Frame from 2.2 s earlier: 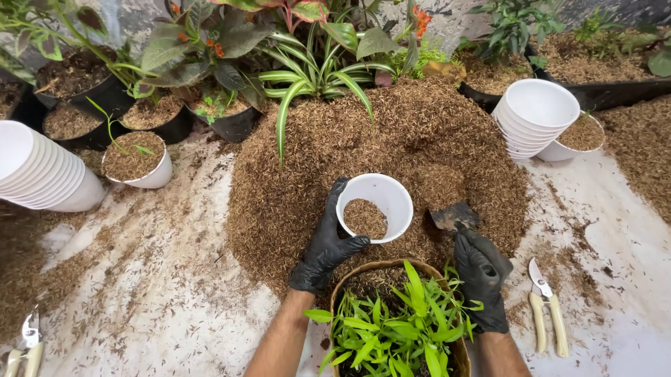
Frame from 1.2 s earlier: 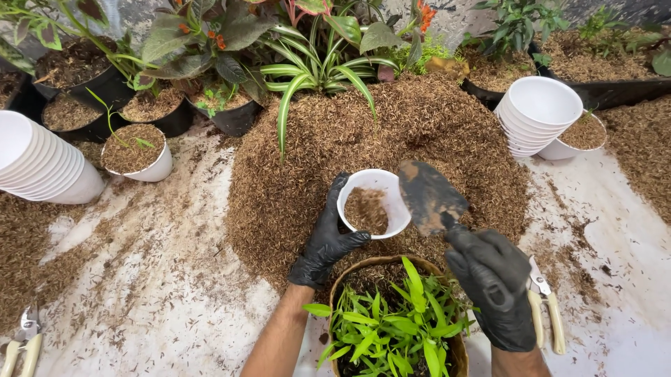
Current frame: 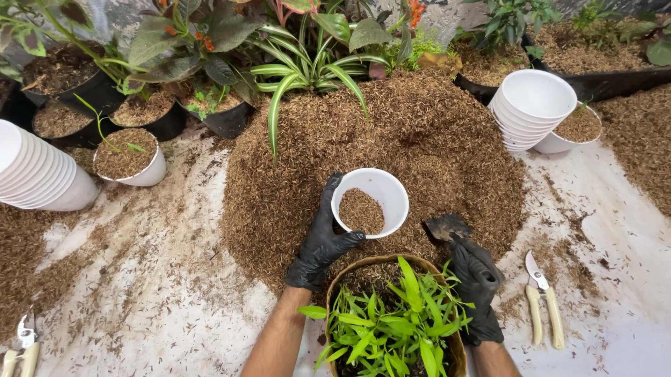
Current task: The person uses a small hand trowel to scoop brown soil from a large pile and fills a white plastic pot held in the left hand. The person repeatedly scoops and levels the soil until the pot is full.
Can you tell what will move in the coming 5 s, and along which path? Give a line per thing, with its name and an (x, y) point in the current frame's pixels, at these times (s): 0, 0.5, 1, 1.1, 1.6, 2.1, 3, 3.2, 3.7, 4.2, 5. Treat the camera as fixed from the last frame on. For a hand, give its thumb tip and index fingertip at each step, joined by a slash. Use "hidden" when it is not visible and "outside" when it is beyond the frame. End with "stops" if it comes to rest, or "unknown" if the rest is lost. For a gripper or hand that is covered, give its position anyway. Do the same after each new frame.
small black hand trowel: (454, 234) (470, 226) (417, 220) (428, 218) (465, 243) (456, 238) (466, 230) (474, 226) (431, 221) (488, 244) (470, 233)
right hand: (448, 244)/(454, 240) (468, 253)/(472, 248) (437, 260)/(440, 244) (443, 259)/(449, 243) (489, 239)/(479, 269) (461, 254)/(468, 249) (469, 234)/(469, 229) (478, 235)/(477, 231) (433, 254)/(438, 240) (511, 236)/(504, 247) (484, 237)/(480, 237)

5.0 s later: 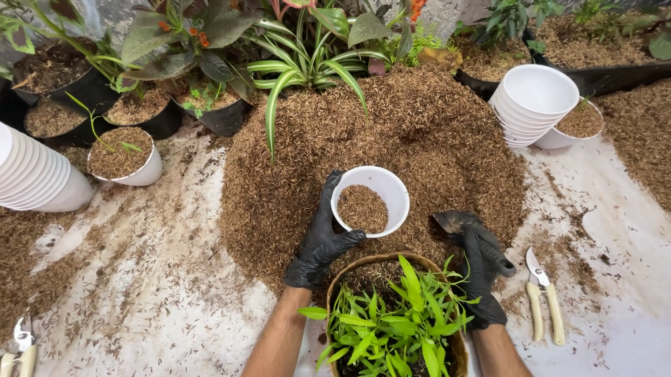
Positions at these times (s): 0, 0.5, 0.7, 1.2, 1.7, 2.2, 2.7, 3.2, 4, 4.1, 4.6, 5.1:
small black hand trowel: (465, 227) (479, 218) (478, 210) (422, 211) (479, 238) (464, 226) (477, 223) (447, 214) (474, 249) (469, 248) (457, 228) (482, 224)
right hand: (480, 231)/(476, 231) (489, 222)/(490, 223) (493, 217)/(492, 218) (452, 218)/(459, 218) (498, 236)/(493, 237) (468, 234)/(465, 239) (487, 231)/(487, 233) (465, 229)/(466, 230) (492, 248)/(491, 251) (484, 249)/(484, 254) (475, 240)/(474, 245) (491, 229)/(494, 233)

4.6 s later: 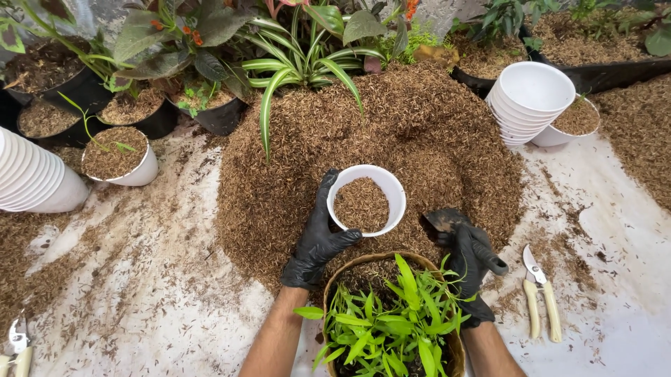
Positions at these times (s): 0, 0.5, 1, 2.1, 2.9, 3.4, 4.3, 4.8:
small black hand trowel: (454, 224) (479, 220) (427, 213) (457, 225) (483, 217) (424, 226) (466, 230) (470, 224)
right hand: (472, 236)/(471, 240) (488, 224)/(490, 228) (425, 230)/(437, 230) (465, 231)/(467, 234) (495, 226)/(498, 232) (427, 253)/(436, 241) (468, 238)/(465, 253) (474, 229)/(470, 225)

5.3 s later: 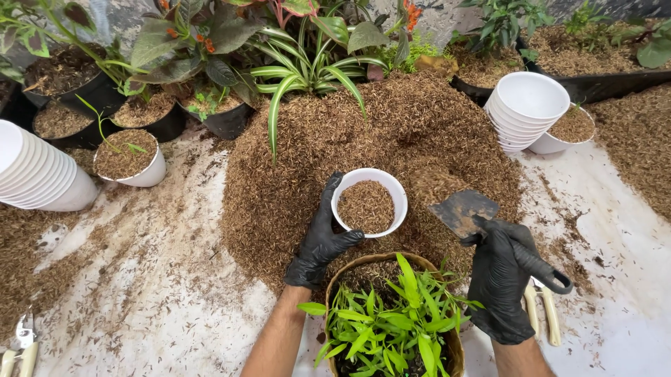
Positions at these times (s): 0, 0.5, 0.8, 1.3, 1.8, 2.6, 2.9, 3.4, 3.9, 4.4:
small black hand trowel: (475, 219) (428, 197) (399, 193) (395, 210) (383, 195) (401, 184) (403, 188) (389, 203) (371, 158) (377, 145)
left hand: (363, 232)/(341, 176) (369, 234)/(343, 176) (367, 231)/(341, 176) (368, 233)/(342, 175) (371, 232)/(344, 175) (368, 232)/(343, 177) (366, 232)/(342, 176) (365, 233)/(341, 175) (388, 165)/(384, 160) (370, 129)/(358, 121)
right hand: (492, 228)/(492, 229) (430, 189)/(432, 199) (403, 180)/(408, 195) (406, 203)/(405, 213) (386, 184)/(389, 199) (411, 177)/(410, 189) (410, 181)/(414, 194) (395, 199)/(396, 207) (385, 193)/(376, 188) (401, 208)/(423, 144)

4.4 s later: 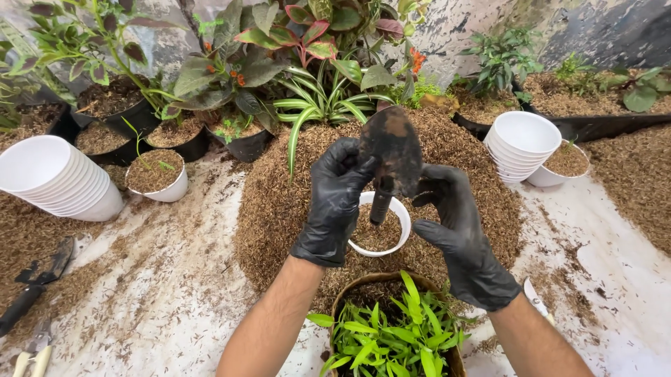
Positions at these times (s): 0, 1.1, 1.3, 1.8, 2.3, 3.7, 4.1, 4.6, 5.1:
small black hand trowel: (389, 168) (420, 208) (421, 210) (425, 188) (423, 196) (401, 208) (418, 182) (415, 185) (419, 178)
left hand: (383, 154)/(373, 146) (373, 215)/(378, 202) (374, 212)/(381, 201) (384, 211)/(384, 200) (379, 206)/(376, 198) (389, 213)/(388, 207) (369, 207)/(358, 201) (366, 206)/(362, 201) (373, 210)/(360, 205)
right hand: (409, 225)/(429, 170) (381, 209)/(389, 209) (379, 212)/(387, 208) (387, 196)/(398, 179) (380, 201)/(391, 188) (375, 211)/(377, 201) (389, 180)/(391, 182) (381, 189)/(388, 191) (379, 185)/(386, 178)

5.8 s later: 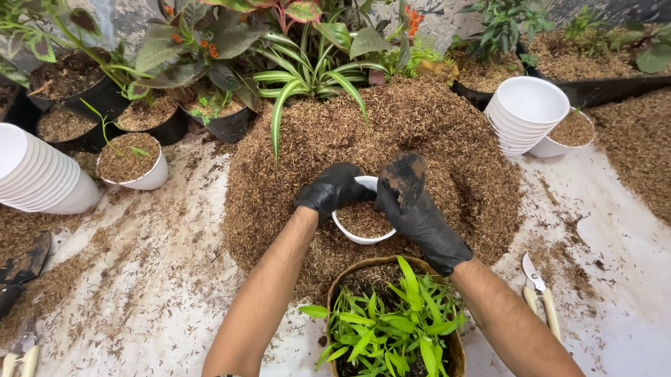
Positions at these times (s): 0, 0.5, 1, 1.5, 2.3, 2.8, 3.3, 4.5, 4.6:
small black hand trowel: (403, 185) (413, 176) (397, 191) (419, 178) (390, 200) (408, 194) (400, 198) (414, 195) (421, 184)
left hand: (375, 195)/(366, 182) (357, 196)/(343, 191) (358, 202)/(348, 196) (363, 204)/(350, 194) (376, 204)/(374, 190) (354, 201)/(342, 196) (378, 208)/(364, 181) (372, 203)/(366, 193) (367, 204)/(355, 190)
right hand: (361, 192)/(368, 183) (366, 181)/(375, 179) (370, 188)/(370, 189) (382, 183)/(381, 173) (363, 190)/(359, 184) (376, 186)/(372, 182) (375, 188)/(371, 183) (372, 187)/(373, 185) (379, 175)/(380, 183)

